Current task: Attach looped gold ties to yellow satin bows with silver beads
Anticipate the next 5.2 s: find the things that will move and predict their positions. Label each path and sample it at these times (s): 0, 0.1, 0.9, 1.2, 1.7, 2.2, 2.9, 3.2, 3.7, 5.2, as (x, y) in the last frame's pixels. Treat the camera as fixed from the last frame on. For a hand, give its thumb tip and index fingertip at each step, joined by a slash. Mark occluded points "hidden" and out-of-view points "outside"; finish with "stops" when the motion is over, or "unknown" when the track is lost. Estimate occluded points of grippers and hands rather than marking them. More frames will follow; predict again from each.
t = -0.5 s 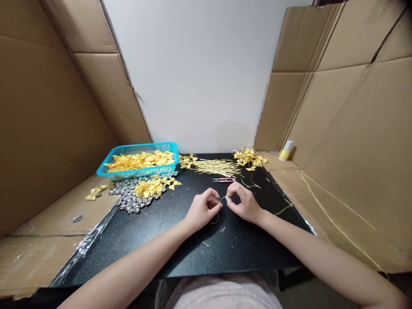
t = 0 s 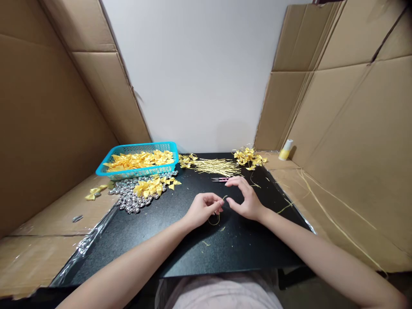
pink thread snips: (223, 179) (223, 179) (223, 179) (221, 180) (223, 176) (228, 193) (227, 196) (227, 197) (231, 189) hidden
left hand: (226, 202)/(223, 206) (225, 202)/(223, 206) (223, 197)/(219, 202) (222, 195)/(220, 201) (220, 195)/(219, 200) (219, 194)/(219, 198) (221, 196)/(221, 201) (221, 197)/(220, 201) (221, 197)/(220, 201) (170, 160)/(165, 164)
right hand: (228, 199)/(226, 191) (225, 202)/(223, 196) (224, 181)/(223, 176) (219, 182)/(223, 181) (222, 177)/(224, 177) (230, 191)/(226, 194) (227, 196)/(226, 199) (227, 195)/(226, 199) (231, 188)/(230, 191) unknown

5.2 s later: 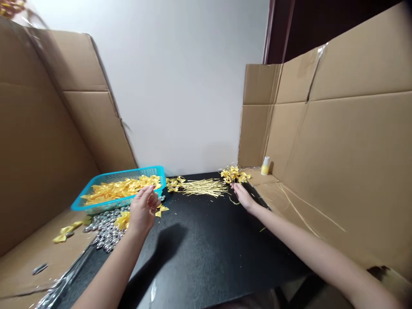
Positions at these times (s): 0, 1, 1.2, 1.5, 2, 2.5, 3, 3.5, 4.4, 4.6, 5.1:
gold string tie: hidden (177, 216) (176, 214) (204, 216) (214, 229) (220, 237) (223, 243) (223, 247) stops
yellow satin bow: (161, 209) (161, 209) (161, 209) (161, 209) (161, 209) (167, 212) (172, 215) (203, 233) stops
left hand: (157, 186)/(152, 190) (177, 185)/(178, 190) (191, 187)/(190, 191) (204, 221)/(206, 224) (219, 256)/(210, 256) (174, 215)/(175, 212) (171, 216)/(171, 219) (195, 228)/(197, 225) (203, 233)/(202, 235) stops

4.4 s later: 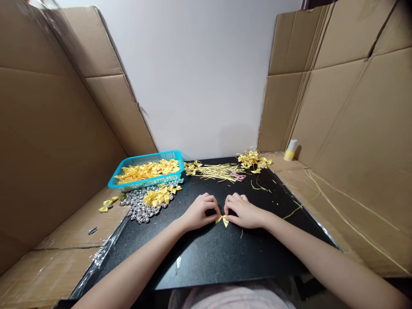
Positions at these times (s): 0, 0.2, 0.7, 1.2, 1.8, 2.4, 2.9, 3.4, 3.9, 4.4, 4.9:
gold string tie: (242, 233) (242, 232) (241, 231) (242, 229) (242, 224) (242, 225) (242, 225) (242, 228) (242, 227) (243, 228) (242, 224)
yellow satin bow: (223, 219) (222, 219) (223, 218) (222, 214) (221, 205) (217, 208) (213, 202) stops
left hand: (221, 216)/(220, 218) (221, 216)/(218, 218) (220, 214)/(217, 218) (219, 211)/(217, 215) (216, 204)/(215, 207) (220, 208)/(218, 211) (215, 200)/(214, 196) (215, 204)/(216, 202) (219, 210)/(220, 205) stops
right hand: (226, 219)/(228, 218) (225, 219)/(228, 218) (226, 218)/(229, 218) (225, 214)/(228, 215) (224, 201)/(224, 196) (224, 202)/(223, 199) (231, 201)/(231, 199) (228, 203)/(228, 205) (228, 206)/(229, 205) (226, 205)/(228, 207) (230, 207)/(231, 205)

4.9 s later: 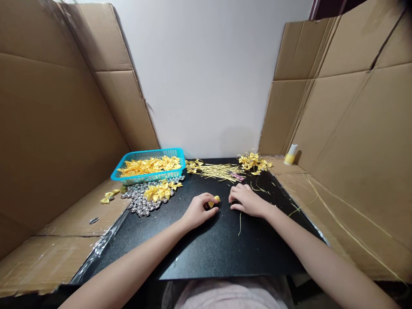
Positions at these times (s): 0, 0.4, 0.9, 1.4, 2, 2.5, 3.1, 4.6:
yellow satin bow: (214, 201) (214, 201) (215, 201) (215, 201) (217, 202) (216, 203) (218, 202) (221, 207)
left hand: (218, 209)/(220, 205) (217, 210)/(220, 205) (218, 211)/(221, 205) (217, 210)/(219, 205) (219, 207)/(220, 209) (212, 197)/(213, 193) (217, 207)/(217, 206) (223, 207)/(220, 213)
right hand: (229, 206)/(230, 204) (228, 204)/(229, 206) (230, 204)/(231, 205) (229, 202)/(230, 205) (224, 205)/(223, 204) (225, 200)/(229, 207) (226, 199)/(234, 207) (223, 201)/(221, 208)

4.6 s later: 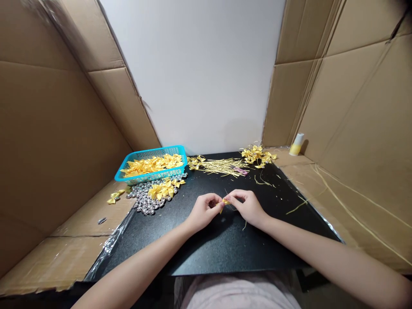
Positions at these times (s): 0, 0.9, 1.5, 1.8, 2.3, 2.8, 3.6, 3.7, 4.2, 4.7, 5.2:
gold string tie: (245, 225) (245, 225) (245, 224) (245, 222) (244, 217) (240, 216) (231, 196) (234, 192) (235, 193) (237, 183) (227, 188)
yellow satin bow: (225, 203) (224, 200) (224, 201) (225, 201) (227, 202) (222, 207) (204, 134) (203, 133) (206, 134) (208, 130) (207, 127)
left hand: (226, 203)/(224, 208) (224, 202)/(221, 203) (224, 202)/(221, 204) (224, 202)/(221, 204) (228, 205)/(222, 204) (224, 208)/(223, 207) (207, 136)/(198, 138) (205, 135)/(197, 138) (208, 135)/(203, 134) (209, 139)/(209, 140) (214, 138)/(205, 135)
right hand: (226, 197)/(225, 204) (226, 196)/(223, 202) (226, 197)/(223, 202) (227, 195)/(224, 200) (228, 193)/(225, 198) (228, 192)/(228, 199) (206, 149)/(215, 167) (210, 146)/(220, 165) (214, 146)/(228, 163) (231, 129)/(228, 149) (221, 136)/(215, 150)

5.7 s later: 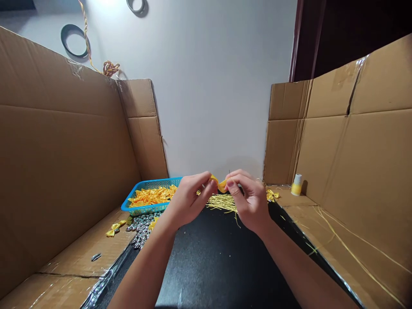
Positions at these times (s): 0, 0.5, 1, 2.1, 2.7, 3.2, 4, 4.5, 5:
gold string tie: (236, 219) (237, 231) (239, 235) (235, 229) (235, 229) (235, 238) (230, 227) (241, 234) (237, 228)
yellow satin bow: (220, 184) (220, 183) (222, 184) (224, 181) (228, 183) (226, 184) (228, 184) (229, 180) (229, 181)
left hand: (217, 182)/(215, 195) (216, 181)/(210, 196) (217, 183)/(209, 198) (220, 183)/(215, 190) (221, 188)/(223, 186) (218, 187)/(218, 188) (219, 191)/(221, 197) (225, 188)/(224, 187) (229, 190)/(227, 191)
right hand: (229, 182)/(225, 194) (225, 191)/(227, 208) (225, 193)/(235, 212) (224, 186)/(237, 203) (228, 185)/(235, 204) (225, 192)/(226, 204) (228, 189)/(223, 197) (233, 191)/(230, 192) (235, 191)/(230, 195)

